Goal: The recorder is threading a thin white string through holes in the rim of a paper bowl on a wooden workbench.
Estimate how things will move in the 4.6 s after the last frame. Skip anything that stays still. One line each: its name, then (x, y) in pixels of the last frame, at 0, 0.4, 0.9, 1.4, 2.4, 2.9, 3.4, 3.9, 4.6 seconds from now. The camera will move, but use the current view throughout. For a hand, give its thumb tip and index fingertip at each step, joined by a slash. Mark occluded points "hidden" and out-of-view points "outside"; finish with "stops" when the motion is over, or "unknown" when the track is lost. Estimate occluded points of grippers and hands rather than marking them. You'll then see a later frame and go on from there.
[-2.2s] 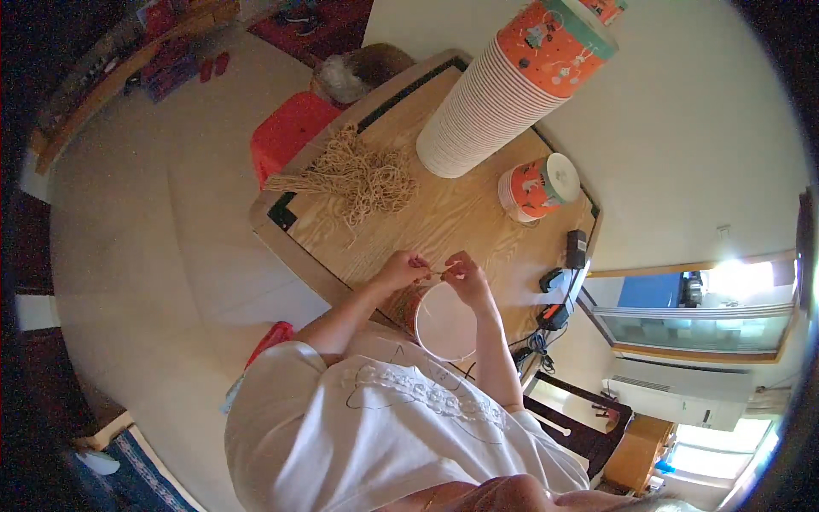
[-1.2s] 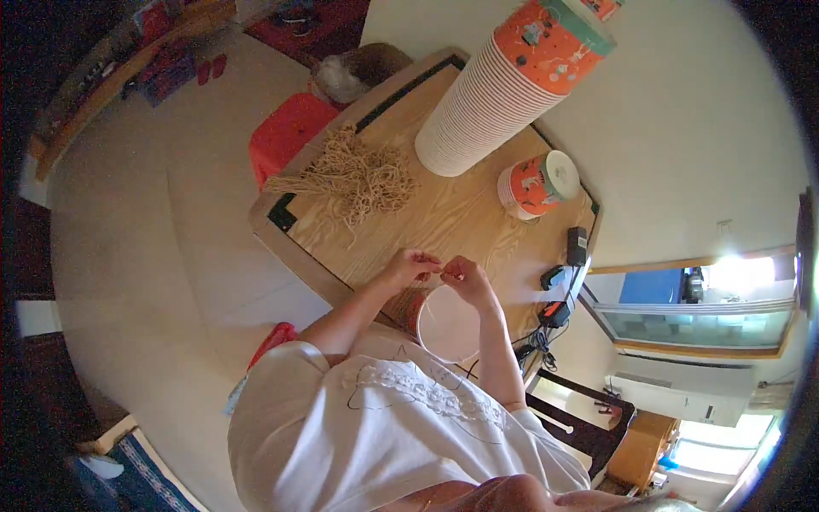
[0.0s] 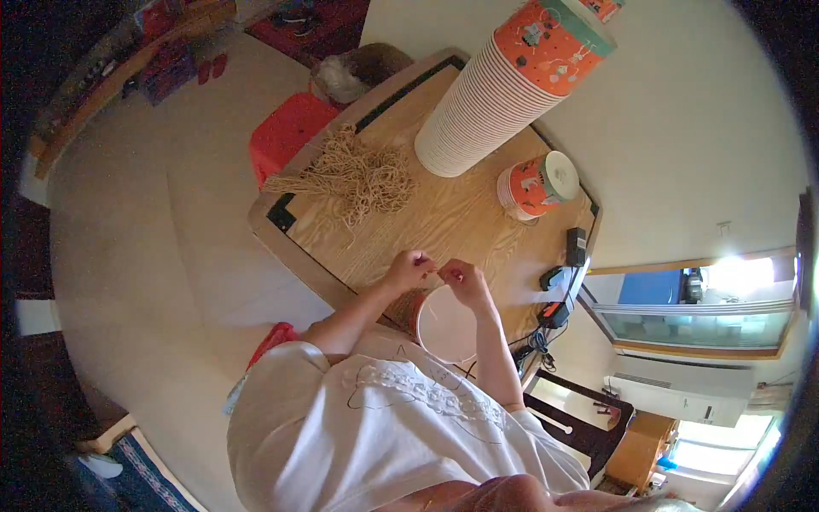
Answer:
left hand: (435, 263)/(432, 269) (435, 261)/(429, 260) (437, 266)/(435, 269) (435, 264)/(432, 261) (452, 268)/(447, 265) (447, 266)/(444, 262) (448, 265)/(443, 261) (445, 265)/(440, 263) (440, 274)/(442, 256)
right hand: (441, 273)/(445, 273) (445, 273)/(446, 274) (448, 266)/(447, 267) (450, 273)/(450, 274) (455, 271)/(452, 277) (455, 270)/(452, 276) (449, 268)/(449, 274) (456, 280)/(455, 285) (495, 297)/(498, 288)

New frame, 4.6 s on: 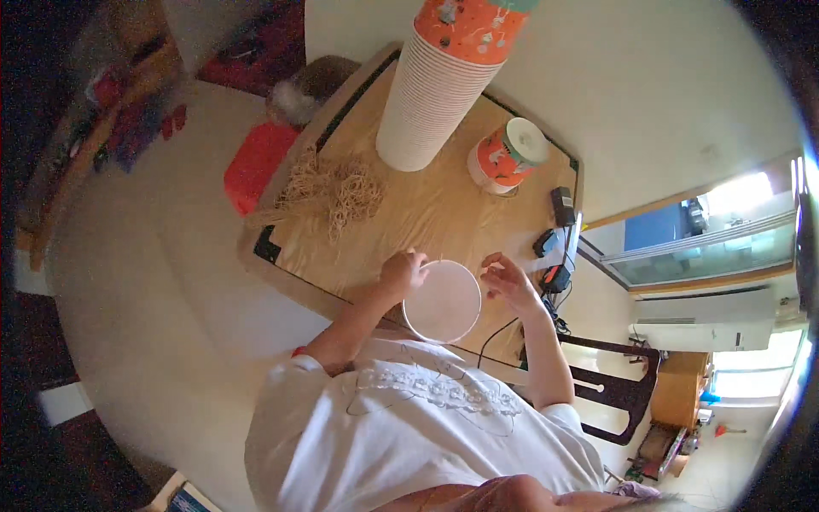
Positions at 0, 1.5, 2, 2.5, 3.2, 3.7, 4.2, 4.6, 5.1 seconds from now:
orange paper bowl with green band: (440, 302) (564, 134) (519, 148) stops
left hand: (427, 266)/(425, 248) (432, 263)/(437, 255) (395, 263)/(399, 252) (395, 262)/(399, 252) (396, 261)/(399, 252) (447, 225)/(451, 213) (486, 186)/(490, 176) stops
right hand: (484, 277)/(486, 267) (594, 164)/(595, 151) (544, 170)/(546, 162) (539, 170)/(537, 159) stops

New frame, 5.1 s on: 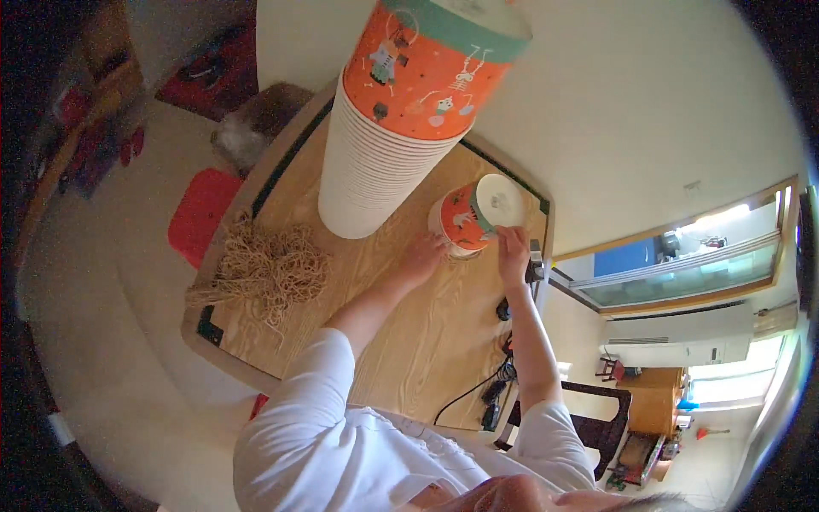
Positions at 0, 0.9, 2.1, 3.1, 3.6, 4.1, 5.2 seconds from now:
orange paper bowl with green band: (431, 64) (436, 64) (515, 285) (375, 382) stops
left hand: (444, 252)/(448, 241) (398, 185)/(407, 146) (355, 306)/(346, 269) (316, 354)/(310, 336) (322, 362)/(318, 343) (327, 365)/(321, 348) (319, 360)/(317, 340)
right hand: (504, 237)/(502, 229) (504, 54)/(500, 30) (606, 287)/(605, 271) (429, 334)/(432, 314) (428, 332)/(434, 313) (450, 255)/(453, 253) (429, 321)/(436, 302)

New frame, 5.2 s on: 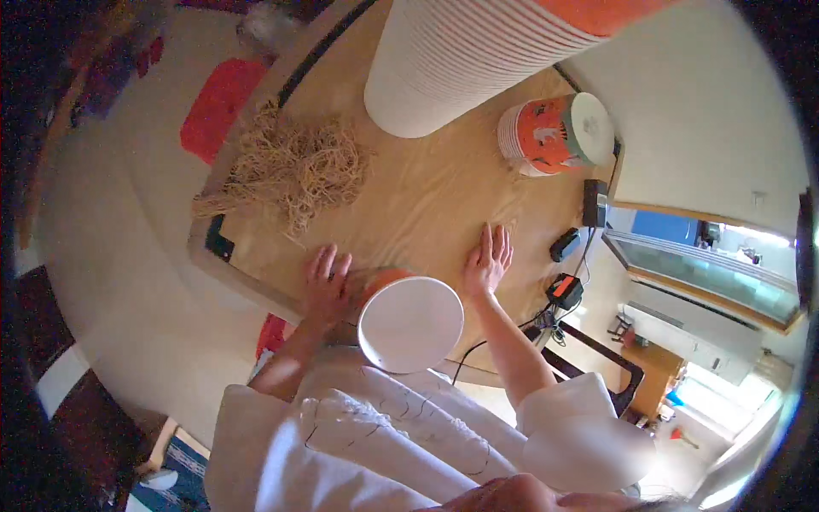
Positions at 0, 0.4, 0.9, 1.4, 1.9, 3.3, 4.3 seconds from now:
orange paper bowl with green band: (409, 321) (409, 321) (409, 321) (409, 321) (409, 321) (425, 336) (408, 311)
thin twine string: hidden hidden hidden hidden (310, 127) (401, 332) (394, 343)
left hand: (346, 279)/(347, 256) (350, 274)/(350, 252) (352, 271)/(352, 251) (312, 149)/(307, 140) (292, 53)/(294, 52) (400, 338)/(417, 307) (393, 345)/(394, 327)
right hand: (478, 247)/(490, 227) (477, 244)/(490, 223) (460, 266)/(464, 252) (458, 272)/(471, 257) (456, 273)/(467, 258) (402, 353)/(422, 333) (403, 364)/(403, 355)

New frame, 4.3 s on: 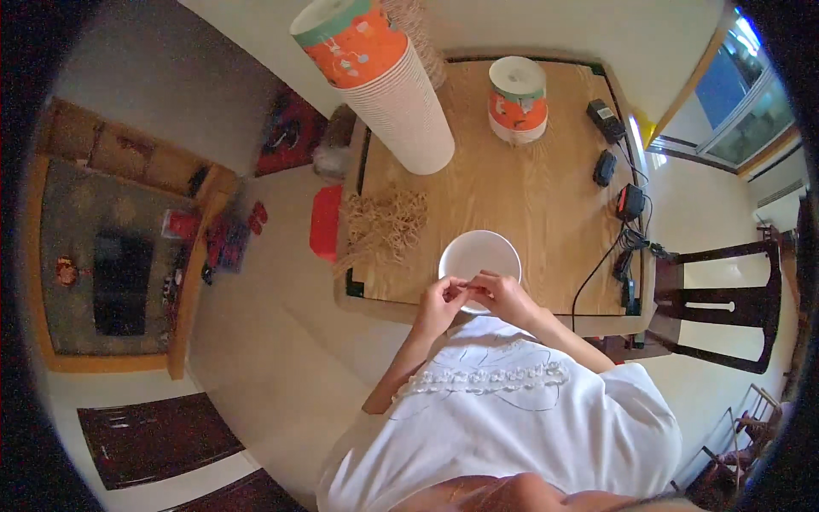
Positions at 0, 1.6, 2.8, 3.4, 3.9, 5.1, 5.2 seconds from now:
orange paper bowl with green band: (480, 270) (479, 273) (461, 283) (462, 286) (462, 286) (504, 292) (503, 292)
thin twine string: (465, 287) (473, 272) (485, 253) (483, 247) (479, 247) (473, 244) (472, 243)
left hand: (469, 292)/(466, 279) (471, 271)/(473, 271) (470, 256)/(471, 258) (473, 253)/(473, 255) (475, 253)/(475, 255) (484, 246)/(484, 249) (484, 246)/(484, 247)
right hand: (473, 296)/(470, 289) (488, 273)/(487, 267) (498, 260)/(496, 248) (495, 247)/(491, 243) (488, 249)/(485, 246) (483, 235)/(485, 234) (483, 235)/(485, 235)

